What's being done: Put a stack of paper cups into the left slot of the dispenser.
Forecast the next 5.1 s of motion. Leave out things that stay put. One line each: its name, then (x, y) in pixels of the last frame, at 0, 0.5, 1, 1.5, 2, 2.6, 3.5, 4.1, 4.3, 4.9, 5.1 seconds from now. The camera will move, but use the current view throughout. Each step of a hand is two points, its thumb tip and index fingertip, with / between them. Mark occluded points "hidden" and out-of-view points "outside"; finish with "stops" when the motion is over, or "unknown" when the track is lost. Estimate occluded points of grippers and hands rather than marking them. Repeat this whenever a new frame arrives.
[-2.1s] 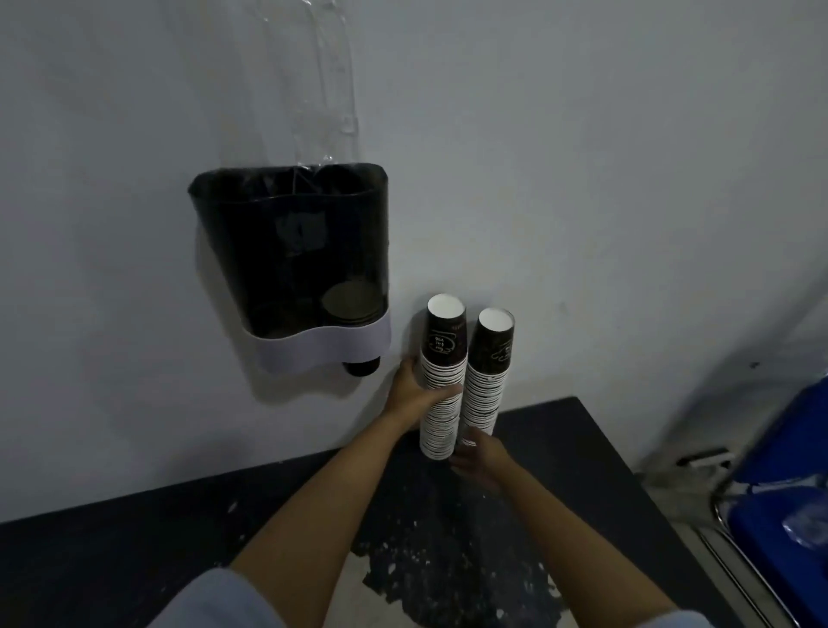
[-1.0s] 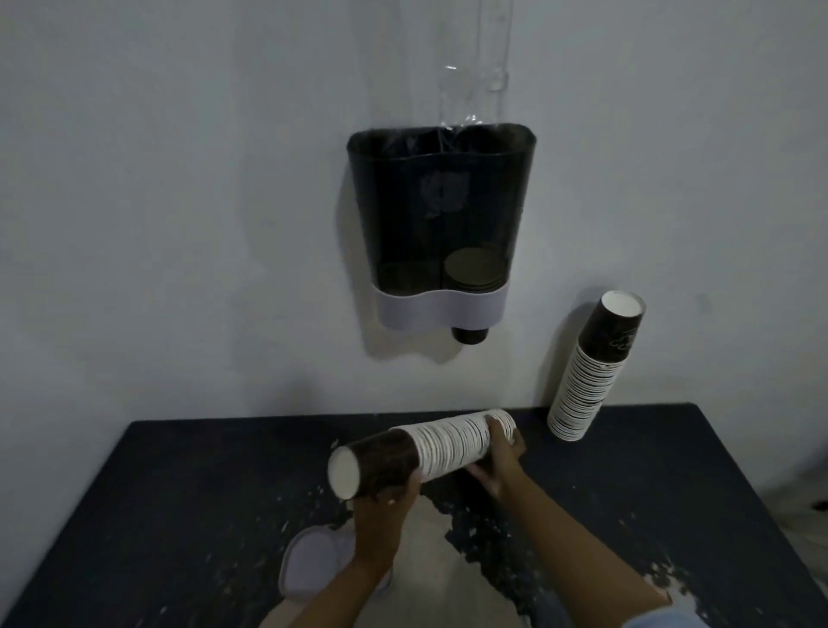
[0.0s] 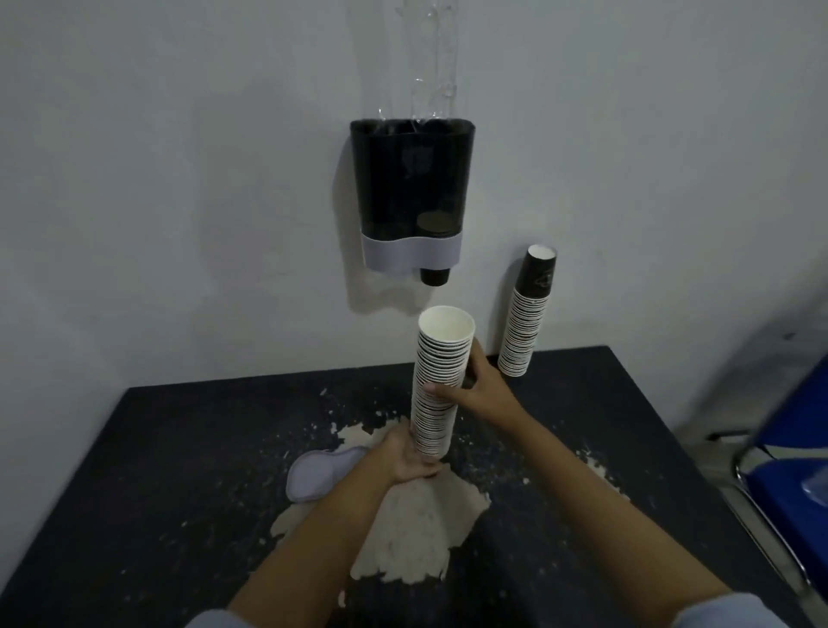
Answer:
stack of paper cups: (442, 352) (436, 357) (432, 360) (427, 358) (422, 324) (403, 229) outside outside outside (364, 53) (362, 55)
stack of paper cups: (433, 421) (431, 438) (432, 441) (433, 442) (433, 429) (437, 403) stops
left hand: (410, 417)/(438, 428) (448, 432)/(425, 382) (448, 425)/(429, 384) (446, 421)/(424, 386) (443, 373)/(423, 340) (425, 266)/(407, 221) outside outside outside (383, 57)/(363, 45) (383, 74)/(365, 60)
right hand: (428, 390)/(448, 333) (446, 431)/(446, 381) (439, 435)/(448, 394) (429, 430)/(440, 385) (432, 419)/(443, 380) (411, 322)/(430, 261) (364, 4)/outside outside (354, 16)/outside (363, 124)/(386, 108) (363, 128)/(396, 132)

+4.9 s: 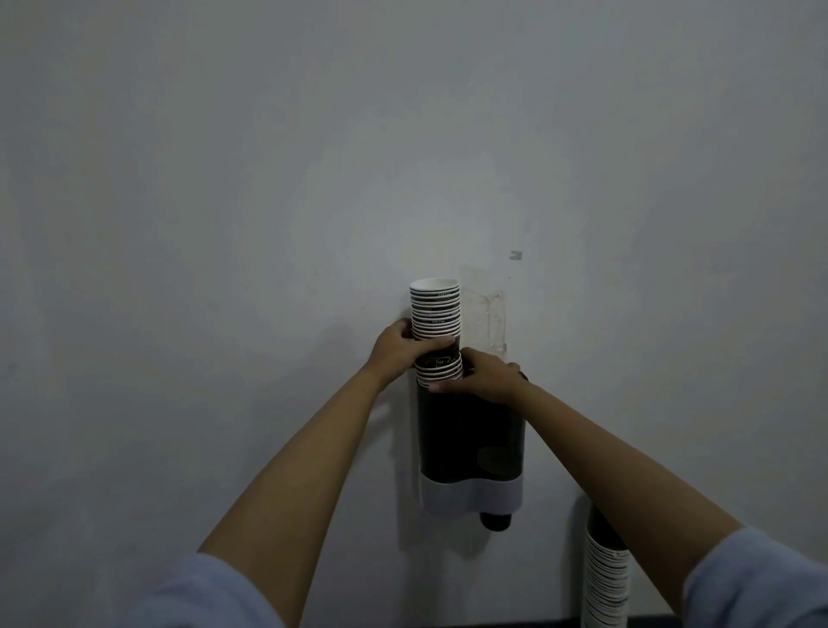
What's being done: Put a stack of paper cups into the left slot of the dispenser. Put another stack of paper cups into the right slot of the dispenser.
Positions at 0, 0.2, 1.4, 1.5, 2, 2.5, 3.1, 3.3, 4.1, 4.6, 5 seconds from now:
stack of paper cups: (436, 337) (435, 338) (445, 444) stops
stack of paper cups: outside outside outside outside outside outside outside outside outside outside (533, 459)
left hand: (452, 340)/(433, 325) (451, 349)/(435, 335) (437, 356)/(440, 373) (439, 363)/(440, 370) (414, 362)/(428, 363) (442, 540)/(415, 504) (448, 529)/(441, 504) (446, 527)/(440, 502) outside outside (541, 490)/(524, 446)
right hand: (432, 385)/(449, 364) (432, 389)/(458, 384) (456, 356)/(451, 367) (461, 359)/(454, 359) (464, 352)/(456, 362) (475, 553)/(476, 554) (463, 541)/(462, 521) (461, 542)/(463, 519) outside outside/(520, 591) (526, 435)/(538, 392)

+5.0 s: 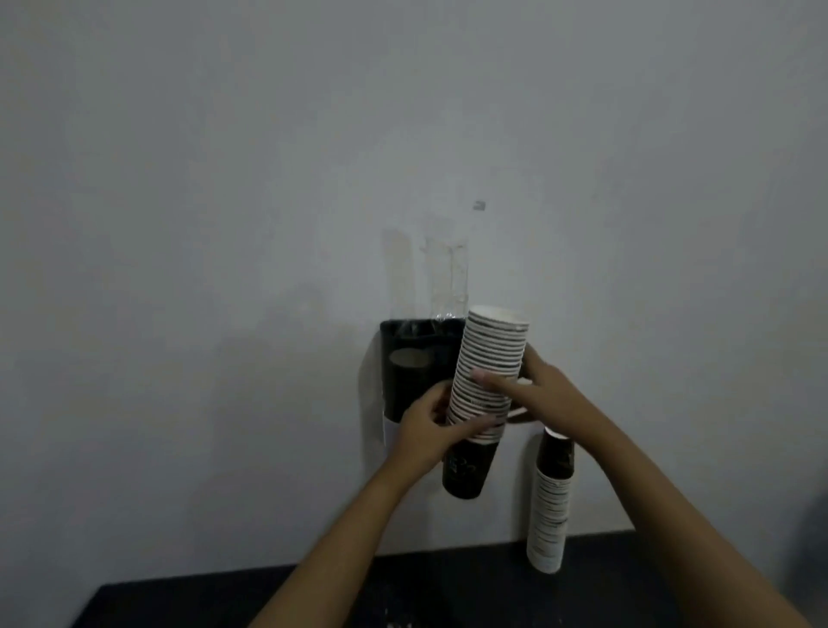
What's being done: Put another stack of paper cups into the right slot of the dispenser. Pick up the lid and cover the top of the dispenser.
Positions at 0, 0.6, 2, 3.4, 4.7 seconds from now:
stack of paper cups: (484, 399) (475, 214) (454, 379) stops
left hand: (489, 426)/(476, 388) (483, 239)/(453, 220) (440, 284)/(452, 323) (423, 481)/(402, 449) outside
right hand: (476, 375)/(491, 339) (459, 179)/(487, 155) (461, 297)/(465, 321) (443, 476)/(464, 446) outside

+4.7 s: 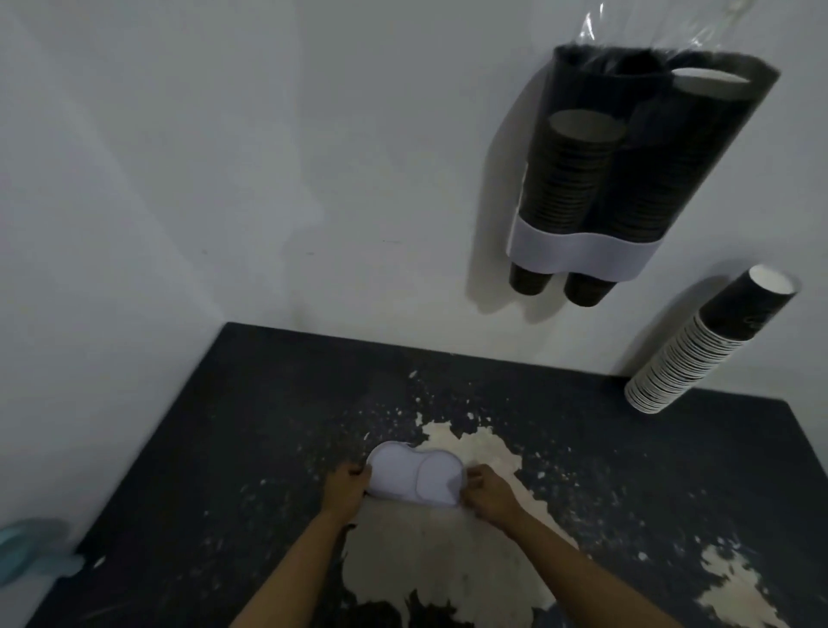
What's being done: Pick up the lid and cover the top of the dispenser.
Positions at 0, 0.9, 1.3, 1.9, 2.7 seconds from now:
lavender dispenser lid: (415, 475) (543, 251) (698, 43) (683, 50) (659, 56)
left hand: (368, 472)/(364, 480) (478, 277)/(449, 254) (627, 83)/(562, 20) (634, 84)/(589, 23) (612, 63)/(577, 26)
right hand: (462, 494)/(466, 487) (617, 284)/(659, 258) (806, 83)/outside (760, 78)/(793, 39) (753, 55)/(724, 40)

